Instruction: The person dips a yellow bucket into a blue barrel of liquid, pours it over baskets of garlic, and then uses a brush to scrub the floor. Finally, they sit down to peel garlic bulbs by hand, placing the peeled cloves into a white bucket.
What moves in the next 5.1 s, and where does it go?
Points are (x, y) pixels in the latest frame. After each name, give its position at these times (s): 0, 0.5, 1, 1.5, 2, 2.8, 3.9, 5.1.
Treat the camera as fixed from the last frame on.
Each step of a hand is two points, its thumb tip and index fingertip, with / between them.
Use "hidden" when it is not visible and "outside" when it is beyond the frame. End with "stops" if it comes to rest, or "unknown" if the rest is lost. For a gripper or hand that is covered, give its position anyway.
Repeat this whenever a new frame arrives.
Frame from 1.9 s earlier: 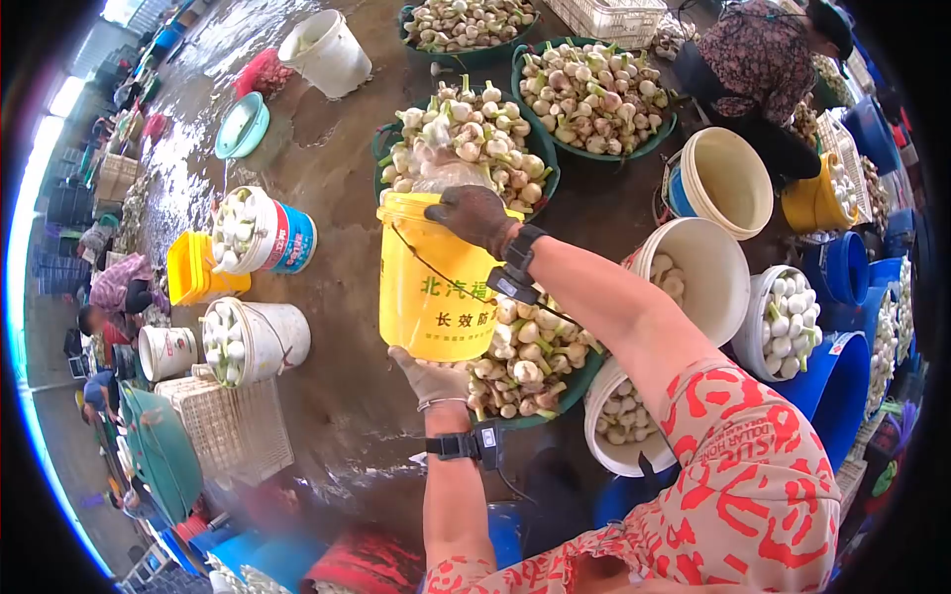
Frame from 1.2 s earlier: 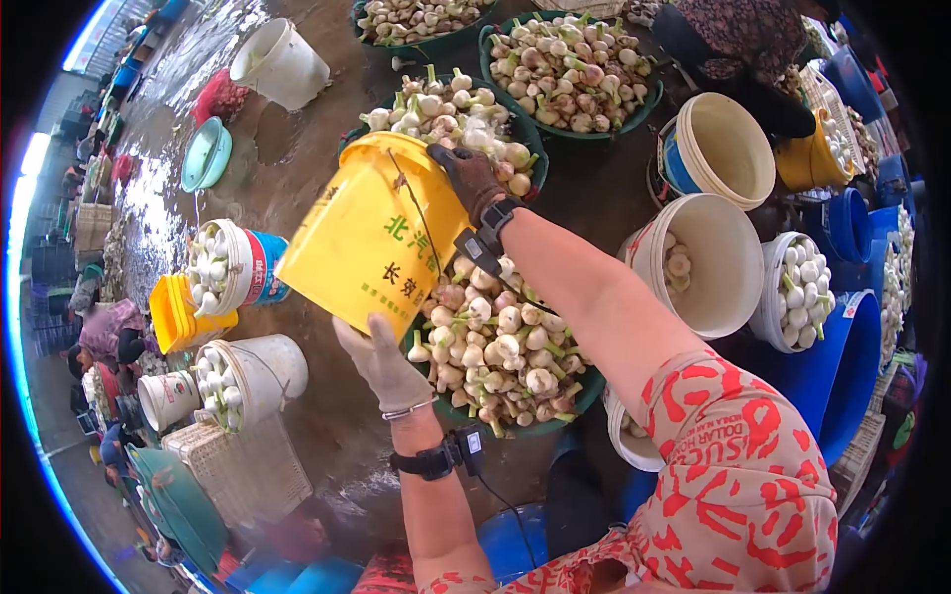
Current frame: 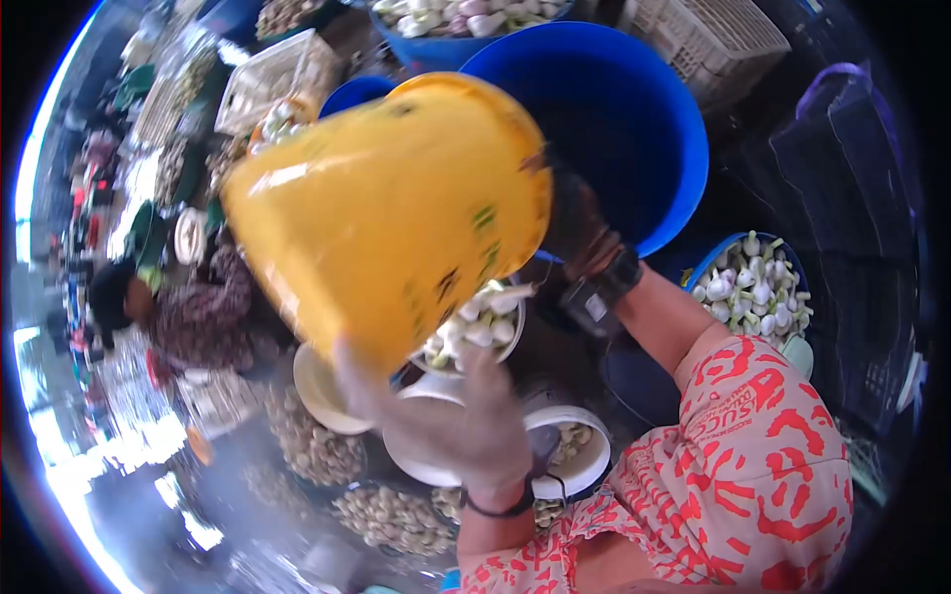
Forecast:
yellow bucket with green Chinese lettering: (389, 215) (520, 159) (596, 163) (608, 165) (557, 207) (444, 588) (527, 582) (405, 580)
left hand: (480, 338)/(349, 333) (541, 157)/(497, 136) (584, 177)/(553, 178) (551, 178)/(557, 213) (495, 258)/(524, 246) outside/(487, 571) outside/(580, 582) outside
right hand: (539, 165)/(512, 172) (575, 170)/(582, 172) (646, 151)/(647, 149) (627, 148)/(640, 156) (585, 307)/(580, 294) outside outside (410, 508)/(423, 516)

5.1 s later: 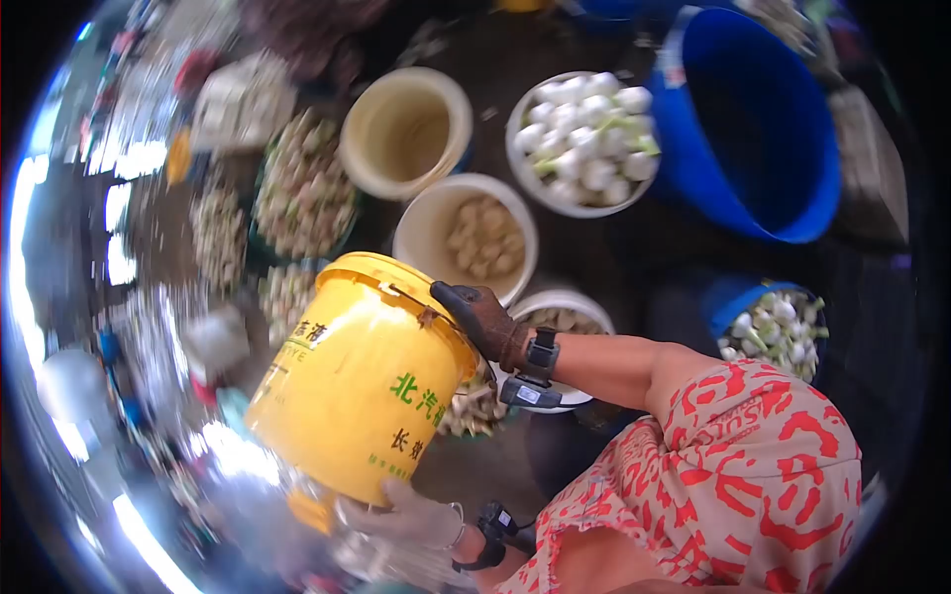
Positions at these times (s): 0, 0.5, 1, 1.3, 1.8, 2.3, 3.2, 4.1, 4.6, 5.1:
yellow bucket with green Chinese lettering: (364, 379) (752, 81) (693, 131) (734, 189) (785, 172) (731, 163) (421, 491) (381, 499) outside (750, 81)
left hand: (380, 480)/(342, 490) (759, 107)/(749, 54) (705, 125)/(680, 93) (731, 172)/(708, 158) (737, 145)/(711, 170) (628, 182)/(631, 193) (440, 525)/(451, 509) (391, 539)/(376, 550) (613, 36)/(520, 19) (763, 75)/(735, 45)
right hand: (436, 288)/(432, 311) (799, 149)/(785, 141) (725, 168)/(727, 174) (769, 216)/(763, 219) (820, 169)/(818, 176) (779, 246)/(786, 240) (396, 481)/(406, 470) (404, 449)/(408, 439) (728, 27)/(712, 38) (786, 125)/(772, 128)

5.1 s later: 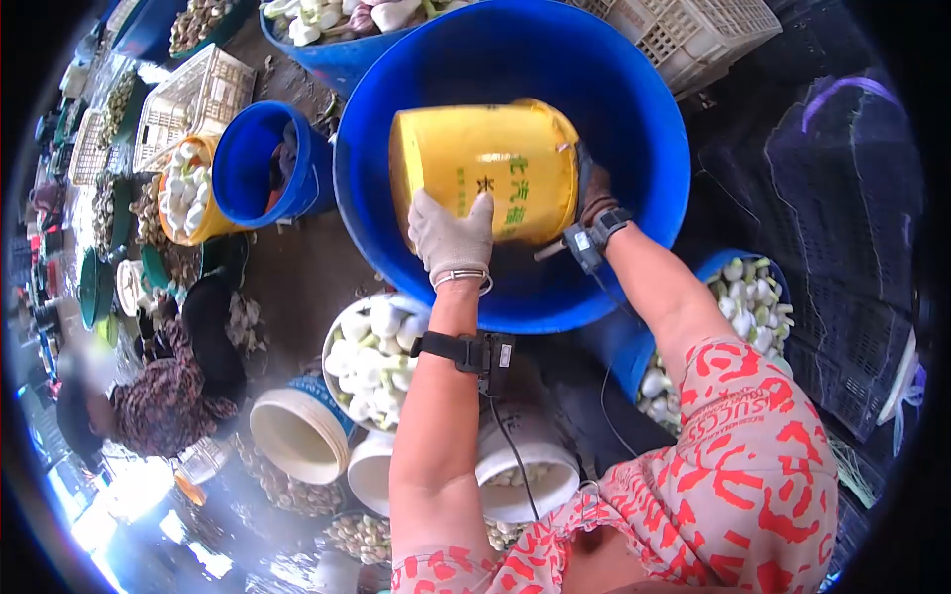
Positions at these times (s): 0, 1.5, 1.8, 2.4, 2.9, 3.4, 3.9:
yellow bucket with green Chinese lettering: (484, 174) (569, 238) (514, 461) outside outside outside outside
left hand: (483, 199)/(423, 192) (498, 267)/(520, 265) (471, 420)/(500, 392) (486, 573)/(489, 558) outside/(522, 588) outside/(542, 584) outside/(547, 588)
right hand: (572, 144)/(560, 155) (613, 299)/(618, 293) (557, 565)/(556, 566) outside outside outside outside

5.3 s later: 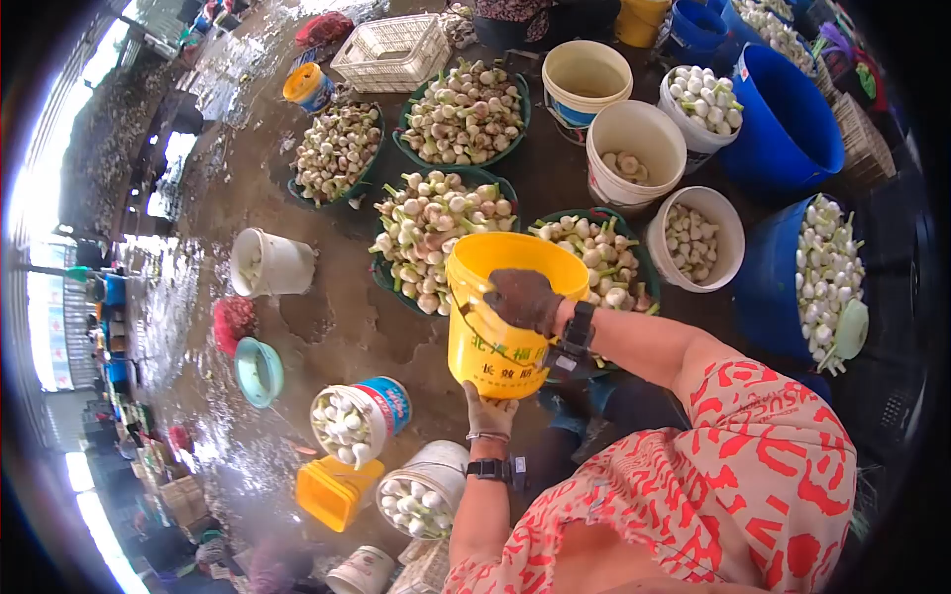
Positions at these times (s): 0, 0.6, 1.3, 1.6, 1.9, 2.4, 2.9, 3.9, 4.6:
yellow bucket with green Chinese lettering: (510, 312) (452, 207) (380, 144) (368, 185) (446, 239) (683, 289) (666, 433) (643, 317) (645, 212)
left hand: (462, 381)/(492, 376) (398, 225)/(428, 231) (382, 159)/(346, 151) (339, 195)/(314, 196) (392, 248)/(390, 238) (537, 258)/(534, 260) (546, 272)/(543, 274) (376, 398)/(365, 396) (444, 366)/(433, 365)
right hand: (489, 297)/(496, 289) (427, 140)/(439, 141) (436, 100)/(426, 104) (410, 141)/(410, 152) (488, 188)/(485, 195) (736, 309)/(735, 306) (696, 433)/(691, 437) (665, 326)/(666, 327) (655, 244)/(657, 238)

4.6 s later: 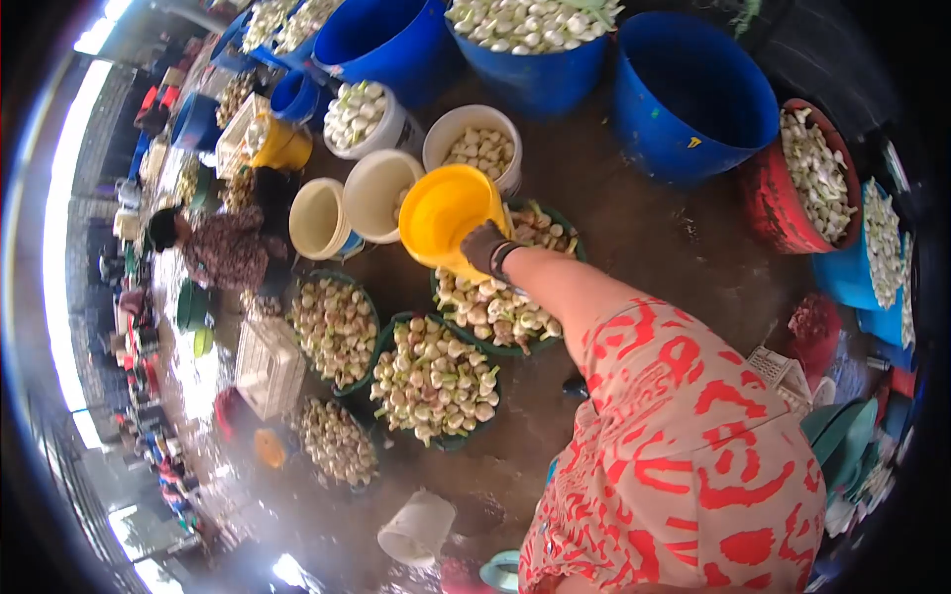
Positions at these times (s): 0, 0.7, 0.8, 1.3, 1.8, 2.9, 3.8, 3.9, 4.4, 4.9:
yellow bucket with green Chinese lettering: (455, 221) (443, 252) stops
left hand: (523, 509)/(520, 515) (542, 538)/(545, 538) (549, 540)/(550, 539) (602, 569)/(608, 571) (591, 564)/(592, 559) outside (349, 565)/(349, 567) (340, 561)/(340, 564) (285, 545)/(287, 544) (289, 546)/(290, 549)
right hand: (474, 258)/(469, 249) (613, 279)/(606, 272) (551, 312)/(558, 310) (497, 419)/(506, 413) (409, 446)/(414, 438) (389, 506)/(398, 503) (320, 477)/(327, 475) (331, 477)/(340, 476) (311, 514)/(315, 511) (327, 512)/(331, 512)

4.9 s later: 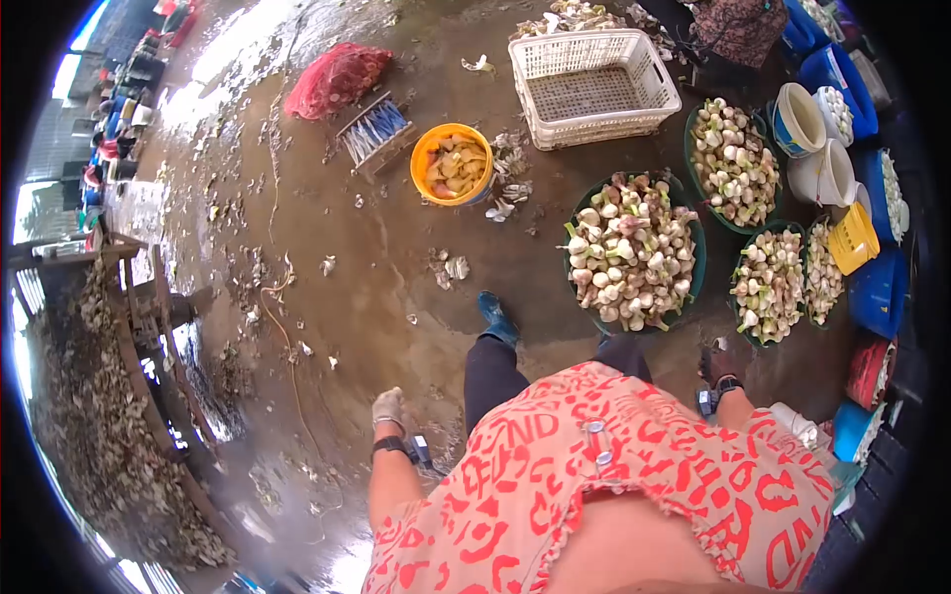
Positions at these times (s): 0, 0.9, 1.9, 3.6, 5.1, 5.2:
orange-yellow bucket with blue label, holding soaked garlic: (453, 166) (453, 166) (453, 166) (471, 156) (735, 373) (746, 374)
small green-handled knife: hidden hidden (417, 154) hidden (725, 415) hidden
left hand: (394, 384)/(397, 394) (422, 176)/(421, 176) (415, 151)/(422, 153) (437, 162)/(439, 157) (750, 357)/(739, 354) (759, 360)/(751, 359)
right hand: (699, 353)/(697, 354) (434, 147)/(443, 138) (421, 151)/(423, 151) (450, 153)/(452, 154) (725, 417)/(742, 391) (740, 421)/(749, 403)

